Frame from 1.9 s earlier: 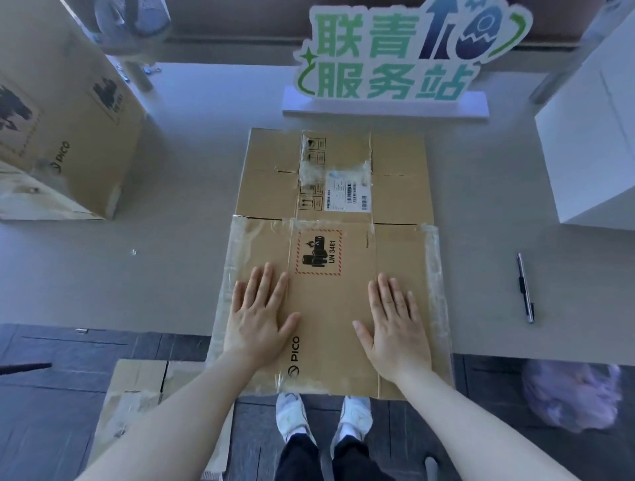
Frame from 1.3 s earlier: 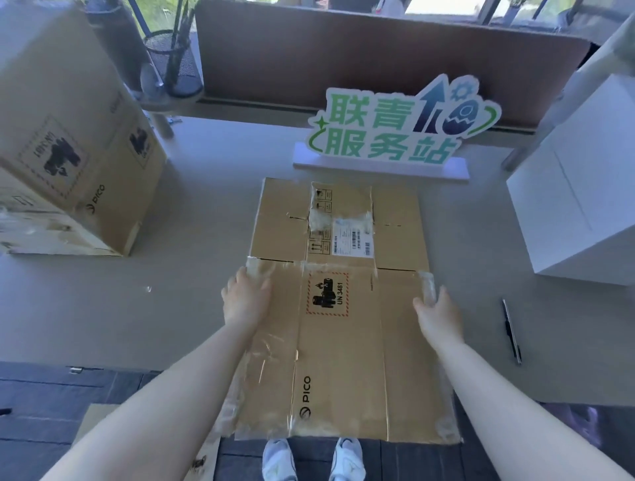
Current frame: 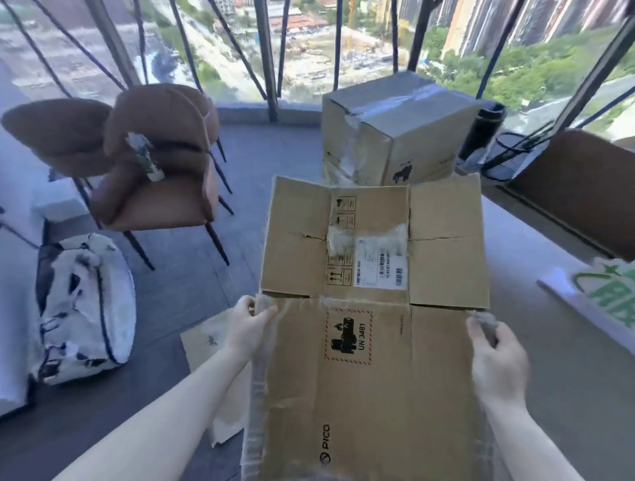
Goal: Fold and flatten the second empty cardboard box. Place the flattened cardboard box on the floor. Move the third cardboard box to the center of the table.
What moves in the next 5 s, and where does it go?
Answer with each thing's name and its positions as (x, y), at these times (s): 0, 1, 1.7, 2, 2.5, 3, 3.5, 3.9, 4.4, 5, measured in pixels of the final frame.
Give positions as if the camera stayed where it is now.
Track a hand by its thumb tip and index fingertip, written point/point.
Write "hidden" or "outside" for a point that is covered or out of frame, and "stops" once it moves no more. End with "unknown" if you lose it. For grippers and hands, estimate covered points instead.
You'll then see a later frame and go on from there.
flattened PICO cardboard box: (369, 332) (211, 342) (246, 371) (250, 369) (246, 368) (245, 370) (245, 370) hidden hidden hidden
brown taped cardboard box: (397, 134) (397, 134) (397, 134) (397, 134) (397, 134) (397, 134) (397, 134) (397, 134) (397, 134) (389, 148)
left hand: (275, 306)/(267, 312) (128, 335)/(122, 345) (186, 371)/(183, 379) (192, 372)/(188, 381) (192, 366)/(188, 371) (173, 342)/(172, 344) (230, 213)/(227, 207) (302, 171)/(303, 170) (352, 152)/(349, 140) (358, 103)/(336, 89)
right hand: (475, 320)/(468, 325) (233, 285)/(238, 293) (257, 332)/(259, 338) (262, 334)/(266, 338) (254, 335)/(260, 330) (213, 333)/(214, 325) (262, 235)/(262, 220) (350, 204)/(358, 190) (408, 176)/(427, 157) (399, 113)/(430, 129)

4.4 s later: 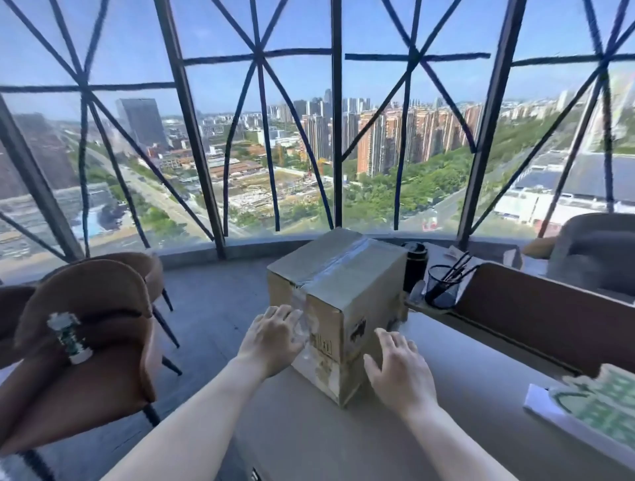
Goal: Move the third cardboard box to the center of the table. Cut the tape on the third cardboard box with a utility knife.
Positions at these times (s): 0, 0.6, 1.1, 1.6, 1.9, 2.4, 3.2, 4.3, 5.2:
brown taped cardboard box: (337, 293) (335, 288) (334, 296) (436, 341) (593, 469) outside outside outside outside
left hand: (305, 333)/(298, 315) (300, 271)/(276, 258) (302, 269)/(295, 268) (390, 323)/(380, 319) (543, 456)/(516, 432) outside outside outside/(605, 437) outside/(607, 433)
right hand: (367, 350)/(379, 323) (341, 284)/(372, 286) (349, 297)/(357, 284) (482, 370)/(485, 335) outside outside outside outside outside

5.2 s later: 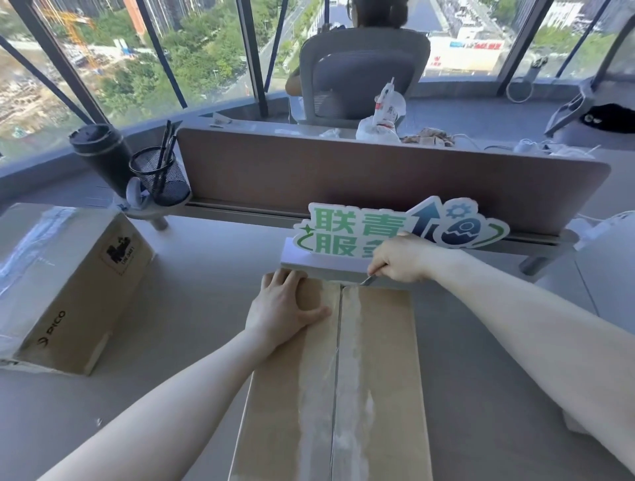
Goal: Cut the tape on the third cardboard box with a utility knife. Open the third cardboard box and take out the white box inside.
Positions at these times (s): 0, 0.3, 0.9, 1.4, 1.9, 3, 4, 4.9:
brown taped cardboard box: (335, 382) (338, 380) (337, 401) (336, 405) (329, 423) (315, 425) (319, 423) (335, 393)
slim utility knife: (370, 279) (367, 285) (323, 320) hidden hidden outside outside outside
left hand: (329, 305)/(307, 272) (328, 304)/(306, 270) (312, 347)/(298, 299) (309, 356)/(293, 311) (304, 436)/(286, 374) (290, 445)/(301, 393) (281, 448)/(302, 394) (320, 315)/(316, 280)
right hand: (375, 267)/(366, 277) (373, 285)/(375, 291) (360, 328)/(346, 327) (359, 475)/(335, 467) outside outside outside (426, 328)/(418, 311)

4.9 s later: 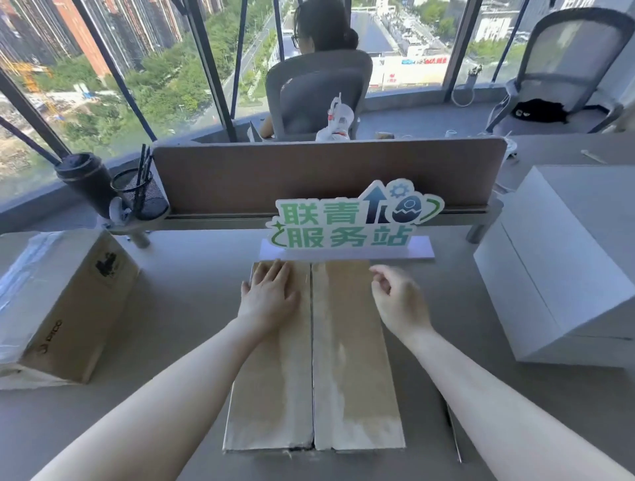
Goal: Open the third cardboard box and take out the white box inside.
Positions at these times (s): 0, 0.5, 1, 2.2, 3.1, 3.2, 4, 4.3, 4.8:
brown taped cardboard box: (314, 352) (297, 337) (284, 349) (266, 393) (257, 375) (246, 382) outside outside outside
left hand: (293, 288)/(287, 261) (286, 265)/(294, 257) (236, 240)/(242, 226) (242, 273)/(252, 283) (266, 321)/(269, 318) (266, 349)/(268, 350) outside outside/(227, 432) (269, 464)/(256, 403)
right hand: (379, 282)/(372, 271) (327, 260)/(325, 261) (399, 250)/(399, 235) (356, 275)/(353, 275) (339, 349)/(343, 356) (337, 369)/(342, 380) outside outside/(345, 461) (326, 466)/(349, 423)

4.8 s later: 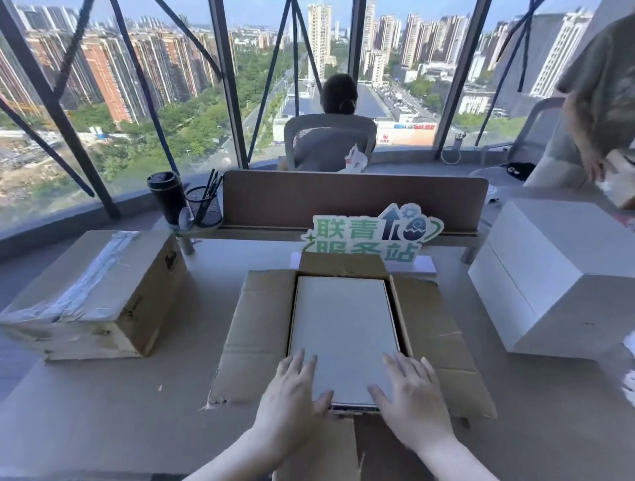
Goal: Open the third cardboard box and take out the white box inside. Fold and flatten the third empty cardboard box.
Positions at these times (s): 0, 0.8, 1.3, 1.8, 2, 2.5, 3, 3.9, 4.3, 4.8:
brown taped cardboard box: (345, 352) (355, 343) stops
white box: (343, 337) (342, 344) (343, 343) (343, 332) (346, 323) (415, 268) (572, 217) (586, 222) (597, 206) (597, 206)
left hand: (330, 384)/(315, 348) (319, 326)/(307, 328) (312, 325)/(307, 335) (309, 310)/(295, 320) (306, 298)/(291, 312) (380, 220)/(371, 218) (585, 165)/(561, 179) (615, 174)/(589, 181) (460, 278)/(462, 271) (286, 385)/(308, 381)
right hand: (371, 390)/(383, 371) (359, 359)/(386, 315) (384, 341)/(382, 343) (378, 324)/(384, 315) (383, 314)/(391, 311) (486, 253)/(496, 225) outside outside (534, 263)/(516, 257) (412, 398)/(393, 385)

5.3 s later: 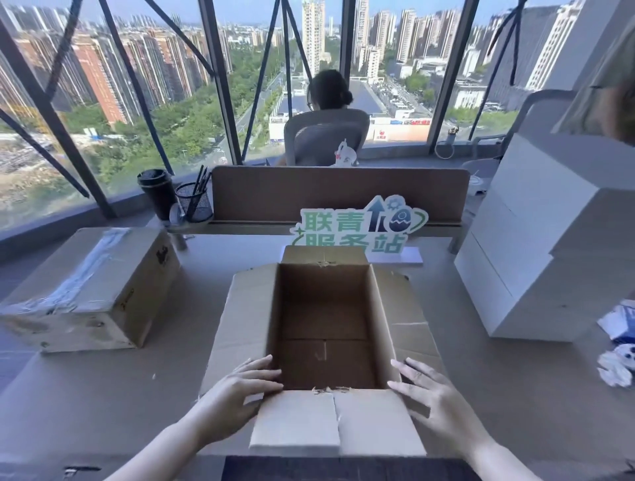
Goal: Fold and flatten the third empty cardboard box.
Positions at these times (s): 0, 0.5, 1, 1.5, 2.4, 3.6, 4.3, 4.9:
brown taped cardboard box: (327, 347) (330, 342) (329, 339) (330, 345) (331, 354) (312, 320) (332, 307) (306, 291)
slim utility knife: hidden hidden (445, 395) hidden hidden (427, 350) (397, 283) (307, 255)
left hand: (267, 399)/(288, 391) (279, 384)/(278, 373) (276, 409)/(269, 383) (271, 306)/(272, 291) (260, 346)/(266, 329) (300, 306)/(288, 282) (305, 288)/(291, 279) (304, 270)/(288, 260)
right hand: (398, 403)/(389, 387) (392, 384)/(392, 382) (393, 411)/(402, 381) (397, 315)/(393, 285) (394, 359)/(391, 331) (420, 352)/(427, 345) (399, 285)/(393, 288) (312, 248)/(307, 255)

